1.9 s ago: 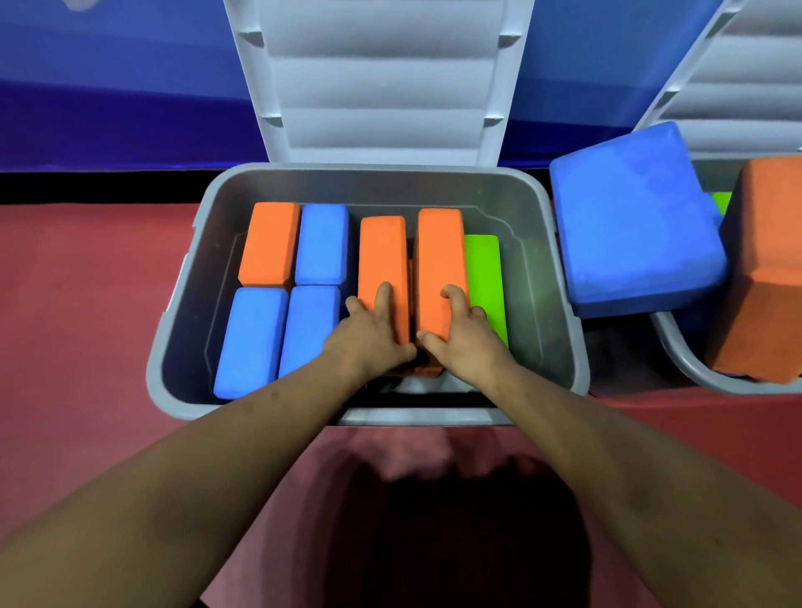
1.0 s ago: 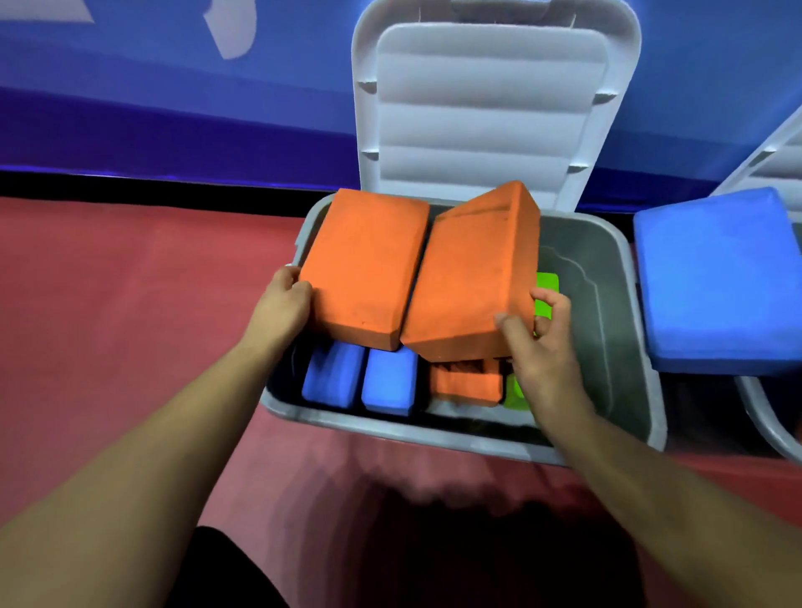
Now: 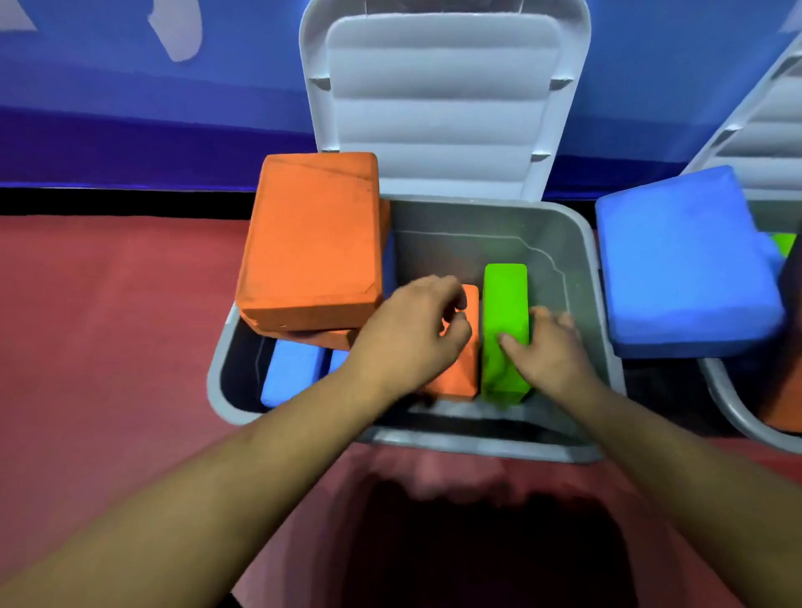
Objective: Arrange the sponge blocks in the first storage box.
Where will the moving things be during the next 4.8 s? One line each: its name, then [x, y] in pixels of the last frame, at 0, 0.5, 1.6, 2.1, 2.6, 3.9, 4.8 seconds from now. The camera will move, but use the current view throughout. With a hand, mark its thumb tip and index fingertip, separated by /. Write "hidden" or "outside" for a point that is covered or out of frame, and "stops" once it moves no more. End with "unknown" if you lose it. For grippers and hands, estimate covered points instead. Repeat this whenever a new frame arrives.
orange sponge block: [326, 337] [326, 337] [326, 337] [326, 337] [326, 337] [326, 337] [333, 258]
orange sponge block: [313, 241] [313, 241] [313, 241] [313, 241] [313, 241] [348, 212] [487, 213]
orange sponge block: [461, 349] [448, 337] [443, 355] [449, 360] [418, 369] [409, 363] [409, 363]
green sponge block: [505, 328] [513, 324] [508, 359] [501, 357] [470, 370] [460, 372] [460, 372]
left hand: [461, 313]/[459, 309] [439, 375]/[431, 366] [463, 326]/[427, 306] [466, 320]/[442, 312] [426, 360]/[390, 313] [306, 222]/[286, 247] [331, 283]/[267, 273]
right hand: [498, 337]/[527, 320] [496, 371]/[519, 347] [493, 319]/[525, 316] [486, 329]/[506, 313] [467, 356]/[481, 344] [375, 248]/[403, 259] [513, 175]/[579, 133]

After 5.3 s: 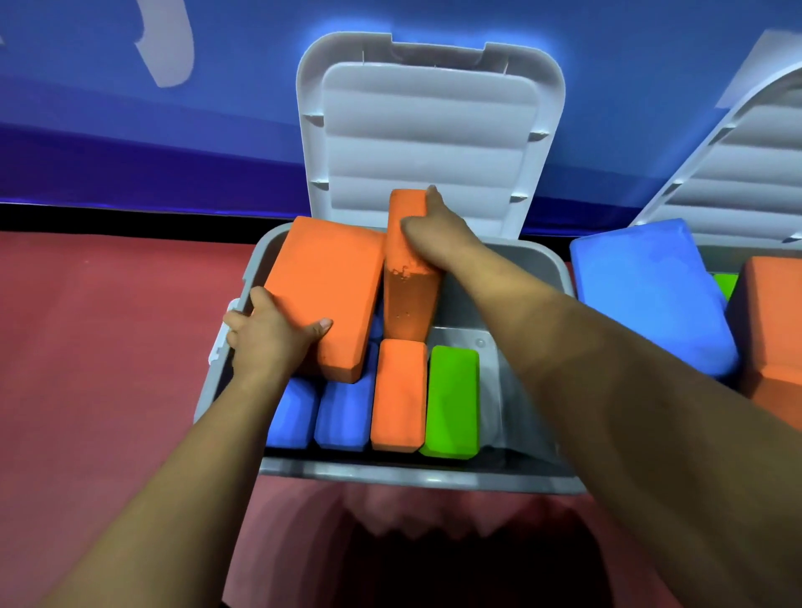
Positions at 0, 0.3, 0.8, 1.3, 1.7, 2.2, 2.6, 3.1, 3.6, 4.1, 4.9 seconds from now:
orange sponge block: [323, 292] [323, 293] [342, 274] [493, 243] [483, 238] [477, 261] [435, 302] [447, 306] stops
orange sponge block: [411, 263] [396, 300] stops
blue sponge block: [654, 295] [654, 295] [654, 295] [654, 295] [654, 295] [654, 295] [654, 295] [654, 295] [670, 306] [671, 304] [463, 254]
orange sponge block: [769, 332] [769, 332] [769, 332] [769, 332] [769, 332] [769, 332] [769, 332] [769, 332] outside outside [610, 403]
left hand: [329, 322]/[267, 304] [327, 315]/[262, 320] [319, 264]/[285, 292] [429, 401]/[400, 311] [418, 406]/[393, 328] [417, 407]/[394, 328] [416, 407]/[393, 327] [421, 397]/[392, 333] [672, 319]/[594, 347] [664, 328]/[602, 333] [436, 262]/[386, 262]
right hand: [413, 219]/[438, 184] [387, 294]/[415, 267] [405, 255]/[385, 279] [515, 217]/[566, 177] [481, 162]/[514, 146] [461, 189]/[486, 176] [442, 289]/[449, 266] [511, 256]/[518, 241] [755, 334]/outside [775, 365]/outside [558, 324]/[571, 326]

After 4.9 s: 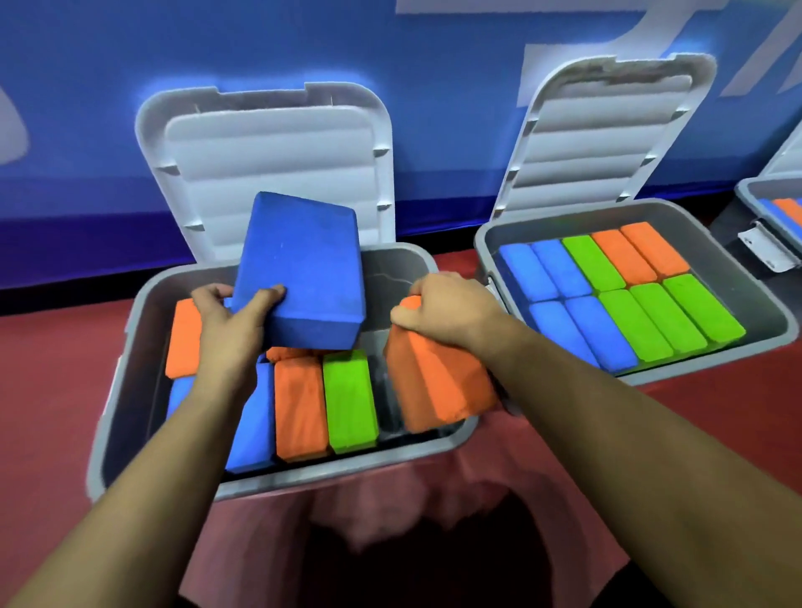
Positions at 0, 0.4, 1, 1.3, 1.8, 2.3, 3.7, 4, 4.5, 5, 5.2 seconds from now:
blue sponge block: [302, 270] [297, 295] [369, 251] [402, 274] [383, 292] [371, 310] [372, 303] stops
orange sponge block: [436, 366] [397, 394] stops
left hand: [278, 282]/[236, 290] [275, 305]/[238, 311] [374, 321]/[346, 320] [396, 406]/[339, 353] [394, 408]/[345, 354] [312, 363]/[295, 326] [307, 370]/[300, 326] [311, 367]/[300, 326] [274, 377]/[258, 329] [248, 366]/[225, 332] [241, 347]/[210, 327]
right hand: [396, 311]/[415, 310] [383, 346]/[388, 343] [391, 274]/[428, 255] [420, 248]/[447, 212] [356, 258]/[388, 234] [356, 292]/[378, 273] [347, 351]/[349, 325] [343, 351]/[346, 324] [346, 349]/[347, 321] [342, 351]/[345, 322] [349, 321]/[369, 293]

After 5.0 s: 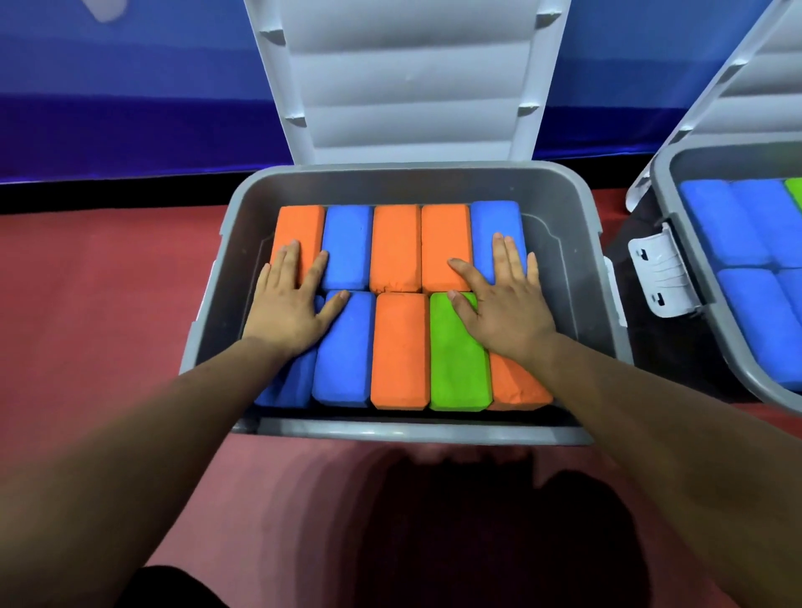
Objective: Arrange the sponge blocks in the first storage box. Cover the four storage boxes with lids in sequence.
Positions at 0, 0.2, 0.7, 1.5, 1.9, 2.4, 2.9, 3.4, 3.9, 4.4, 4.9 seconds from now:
white plastic box lid: [411, 73] [411, 73] [411, 73] [414, 85] [409, 49] [437, 184] [384, 279] [381, 286] [377, 284] [412, 283] [426, 286]
left hand: [343, 292]/[320, 250] [340, 269]/[306, 241] outside outside outside outside [469, 371]/[462, 252] [475, 392]/[467, 276] [476, 384]/[467, 276] [245, 273]/[202, 247] [232, 305]/[202, 300]
right hand: [453, 292]/[457, 257] [471, 256]/[498, 223] outside outside outside [677, 58]/[651, 43] [591, 263]/[610, 259] [593, 289]/[624, 309] [600, 292]/[605, 296] [354, 305]/[394, 232] [364, 330]/[399, 254]

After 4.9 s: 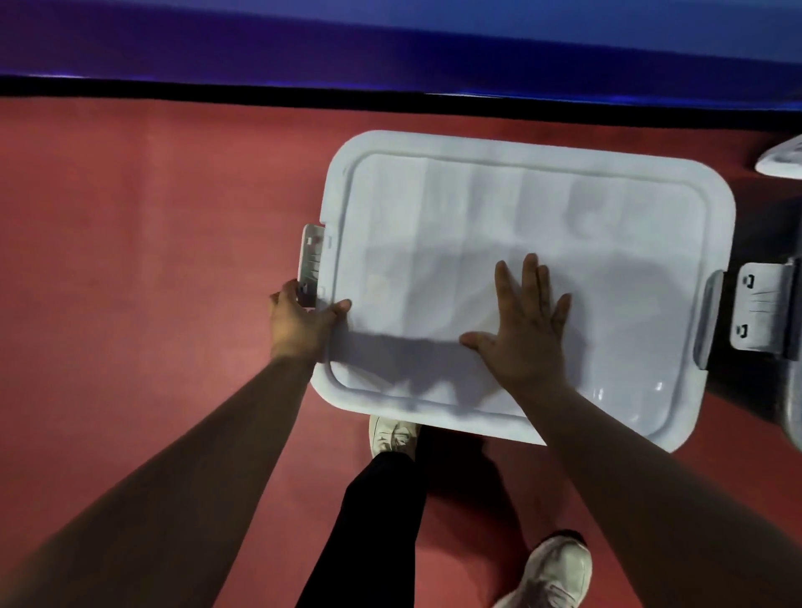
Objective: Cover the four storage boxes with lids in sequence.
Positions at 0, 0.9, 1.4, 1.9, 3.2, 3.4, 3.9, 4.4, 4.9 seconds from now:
white plastic box lid: [782, 158] [782, 158] [782, 158] [782, 158] outside outside outside outside outside

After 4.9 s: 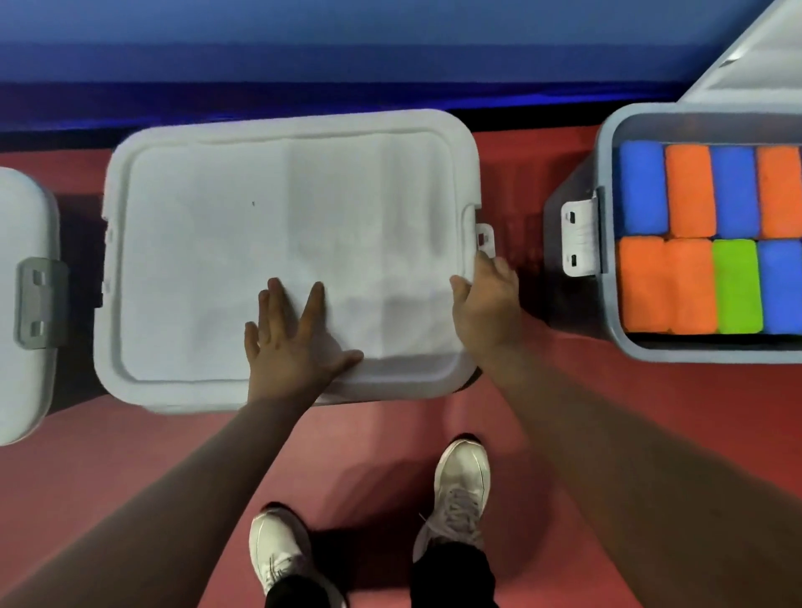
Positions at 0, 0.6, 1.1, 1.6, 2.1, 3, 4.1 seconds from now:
white plastic box lid: [288, 257] [293, 270] [292, 267] [291, 264] [333, 258] [347, 260] [276, 248]
left hand: [358, 356]/[312, 286] [363, 368]/[320, 296] [365, 363]/[322, 295] [381, 365]/[339, 296] [167, 308]/[105, 286] [96, 312]/[98, 296] unknown
right hand: [456, 282]/[475, 264] [447, 280]/[468, 285] [459, 280]/[473, 288] [476, 282]/[488, 286] [269, 341]/[307, 262] [254, 340]/[302, 281] unknown

